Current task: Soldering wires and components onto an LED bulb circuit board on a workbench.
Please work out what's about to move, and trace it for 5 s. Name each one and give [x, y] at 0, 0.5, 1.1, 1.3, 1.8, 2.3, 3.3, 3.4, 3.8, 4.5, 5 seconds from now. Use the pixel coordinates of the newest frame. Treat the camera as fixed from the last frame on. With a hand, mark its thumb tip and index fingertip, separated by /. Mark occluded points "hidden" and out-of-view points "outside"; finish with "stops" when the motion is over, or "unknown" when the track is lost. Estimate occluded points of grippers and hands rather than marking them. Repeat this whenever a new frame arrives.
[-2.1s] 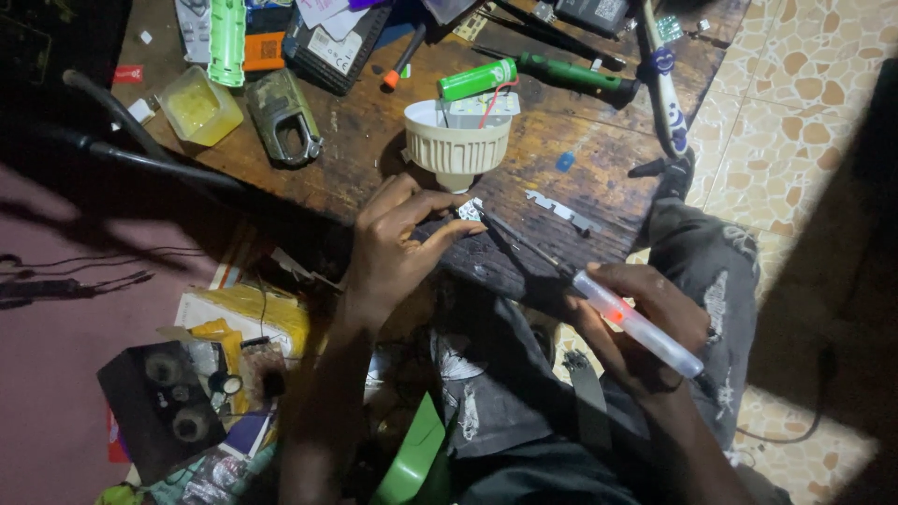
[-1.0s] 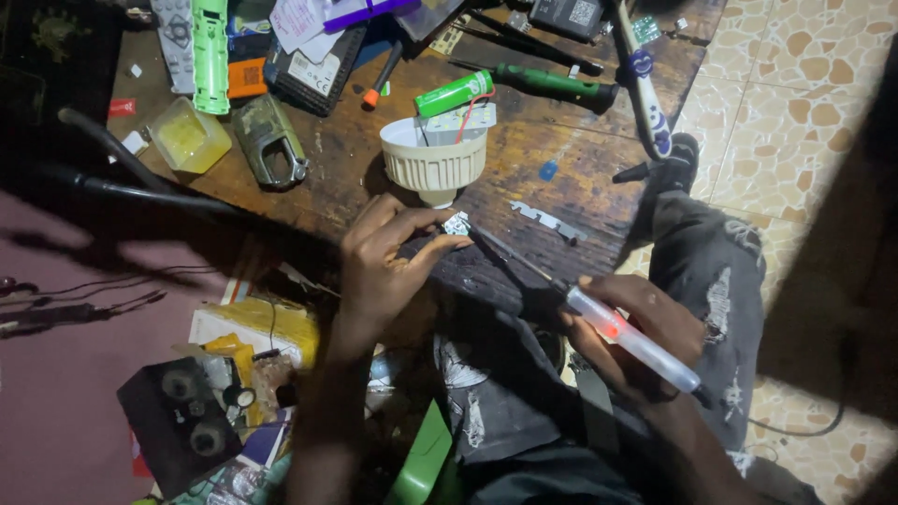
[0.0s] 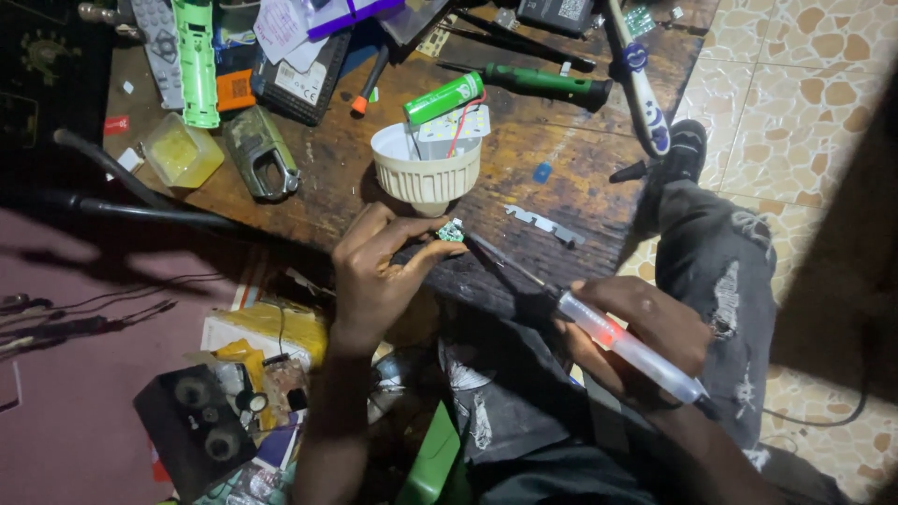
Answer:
soldering iron with translucent handle: [592, 321] [587, 323] [599, 324] [594, 325] [586, 328] [594, 327] [609, 320] [602, 320] [591, 323] [588, 323] [746, 305]
right hand: [571, 319]/[576, 291] [559, 323]/[571, 294] [570, 325]/[579, 295] [564, 325]/[575, 296] [552, 327]/[565, 299] [565, 325]/[573, 295] [582, 328]/[595, 290] [569, 324]/[582, 290] [564, 325]/[573, 288] [563, 328]/[571, 288] [704, 291]/[746, 281]

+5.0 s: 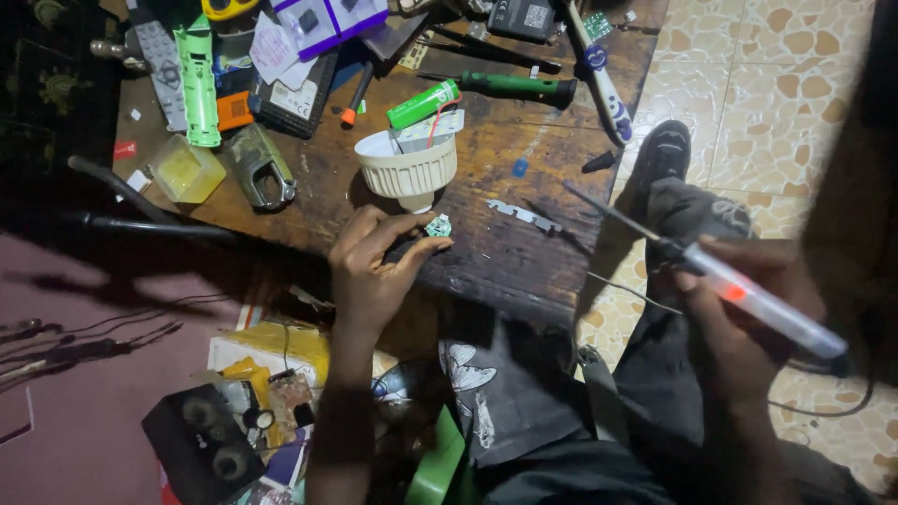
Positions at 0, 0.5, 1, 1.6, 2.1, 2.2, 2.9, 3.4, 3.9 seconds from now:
soldering iron with translucent handle: [721, 281] [766, 333] [555, 426] [535, 366] [548, 333] stops
right hand: [682, 271]/[719, 258] [714, 284]/[749, 268] [576, 322]/[613, 292] [555, 306]/[577, 282] [559, 303]/[576, 274] stops

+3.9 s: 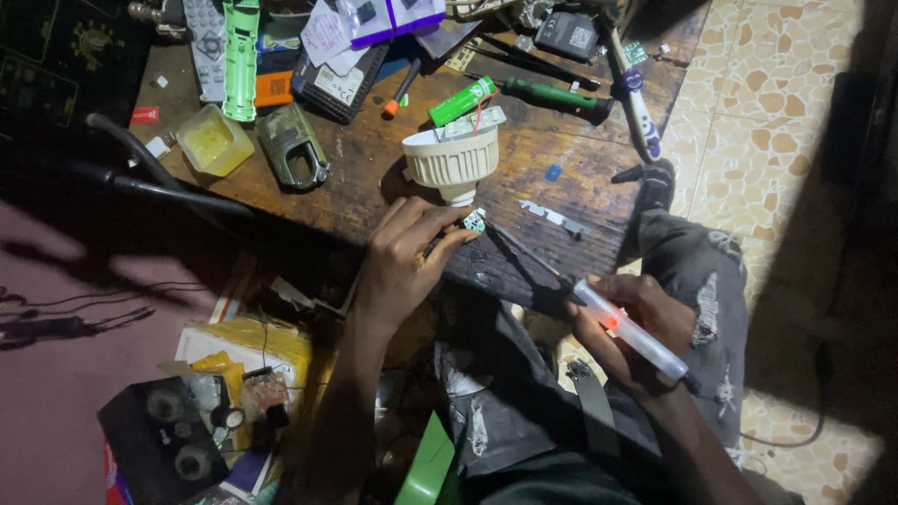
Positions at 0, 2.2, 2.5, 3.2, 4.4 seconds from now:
soldering iron with translucent handle: [600, 307] hidden hidden outside outside
small green circuit board: [474, 220] [471, 211] [469, 214] [464, 202] hidden
white ribbed LED bulb housing: [450, 160] [450, 160] [450, 160] [441, 135] [456, 150]
left hand: [474, 230]/[471, 209] [470, 220]/[469, 197] [482, 232]/[471, 196] [467, 220]/[461, 185] [476, 221]/[478, 205]

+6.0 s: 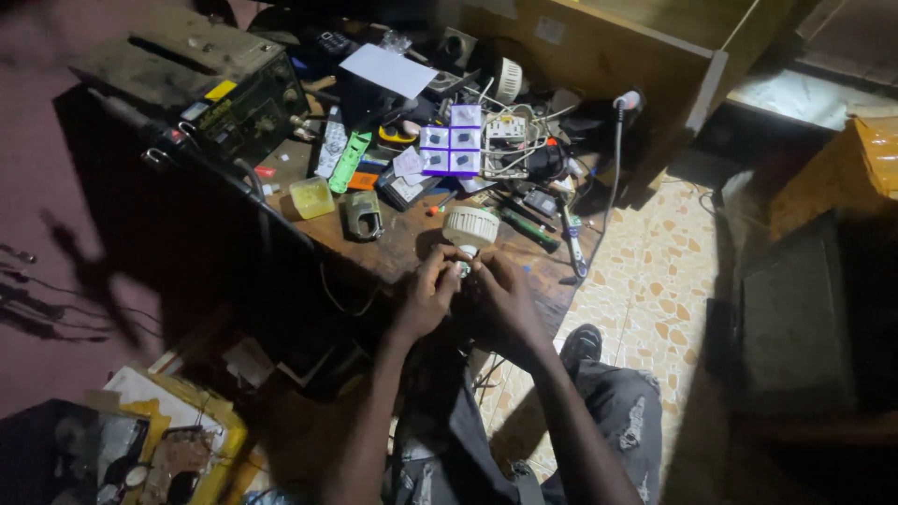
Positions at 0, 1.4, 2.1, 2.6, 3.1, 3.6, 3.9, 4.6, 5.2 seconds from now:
left hand: [455, 265]/[469, 259] [472, 267]/[476, 262] [472, 268]/[477, 263] [476, 271]/[479, 266] [478, 273]/[479, 270] [457, 263]/[466, 262] [451, 256]/[459, 259] [456, 267]/[472, 264] [464, 269]/[476, 263]
right hand: [469, 265]/[465, 272] [480, 269]/[482, 258] [480, 271]/[482, 261] [478, 275]/[484, 263] [470, 276]/[481, 266] [479, 275]/[483, 266] [469, 273]/[468, 263] [471, 270]/[468, 270] [483, 264]/[475, 269]

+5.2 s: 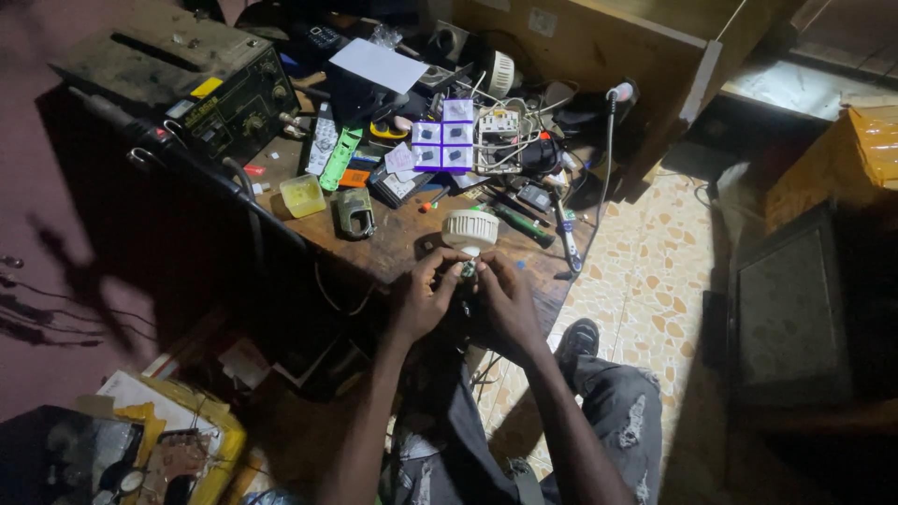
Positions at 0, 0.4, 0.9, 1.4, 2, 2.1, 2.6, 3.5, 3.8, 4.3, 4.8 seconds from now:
white ribbed LED bulb housing: [470, 231] [471, 230] [472, 229] [478, 232] [455, 239] [454, 241] [455, 246] [456, 245] [456, 244] [453, 239] [454, 236]
left hand: [459, 266]/[471, 260] [460, 263]/[475, 261] [456, 258]/[463, 250] [473, 255]/[458, 188] [446, 269]/[436, 238] [446, 273]/[440, 243] [444, 280]/[440, 260] [456, 265]/[440, 245] [451, 275]/[445, 248] [445, 269]/[429, 250] [452, 260]/[433, 238]
right hand: [477, 260]/[470, 265] [456, 271]/[462, 270] [459, 272]/[464, 268] [457, 277]/[461, 269] [452, 278]/[457, 267] [457, 277]/[457, 268] [458, 281]/[463, 265] [450, 277]/[463, 244] [454, 281]/[458, 257] [460, 289]/[467, 262] [460, 280]/[462, 271]

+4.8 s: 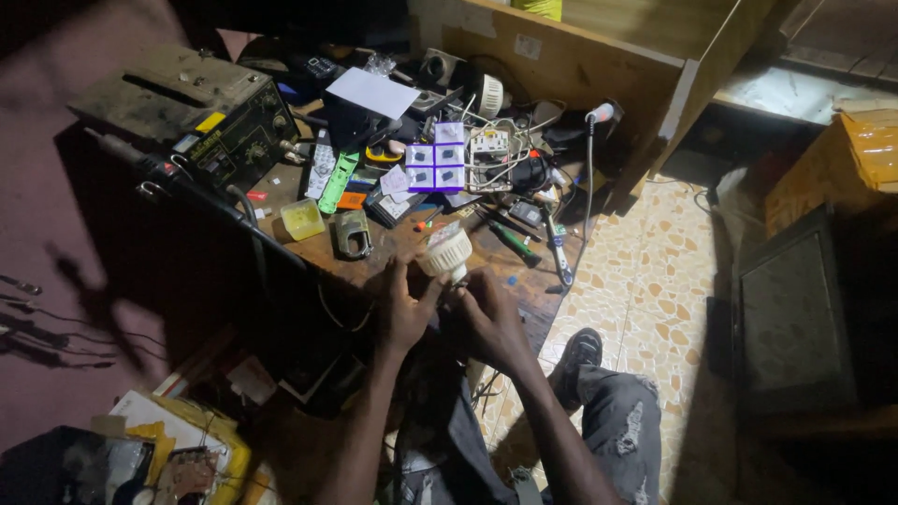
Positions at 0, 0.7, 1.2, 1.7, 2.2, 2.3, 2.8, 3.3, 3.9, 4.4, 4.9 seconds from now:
small green circuit board: hidden hidden [465, 280] [463, 284] [457, 288] [457, 286] [452, 293] [456, 293] hidden hidden hidden
left hand: [444, 276]/[425, 255] [426, 263]/[430, 272] [451, 292]/[456, 283] [467, 292]/[467, 271] [461, 296]/[466, 272] [457, 299]/[459, 273] [448, 289]/[456, 277] [450, 291]/[454, 270] [450, 307]/[450, 304] [430, 291]/[428, 280] [430, 277]/[422, 260]
right hand: [451, 295]/[453, 286] [480, 275]/[476, 269] [466, 283]/[466, 276] [472, 276]/[461, 286] [461, 290]/[456, 284] [463, 289]/[458, 285] [447, 308]/[454, 299] [452, 309]/[461, 286] [467, 247]/[479, 205] [462, 293]/[459, 281] [475, 276]/[490, 252]

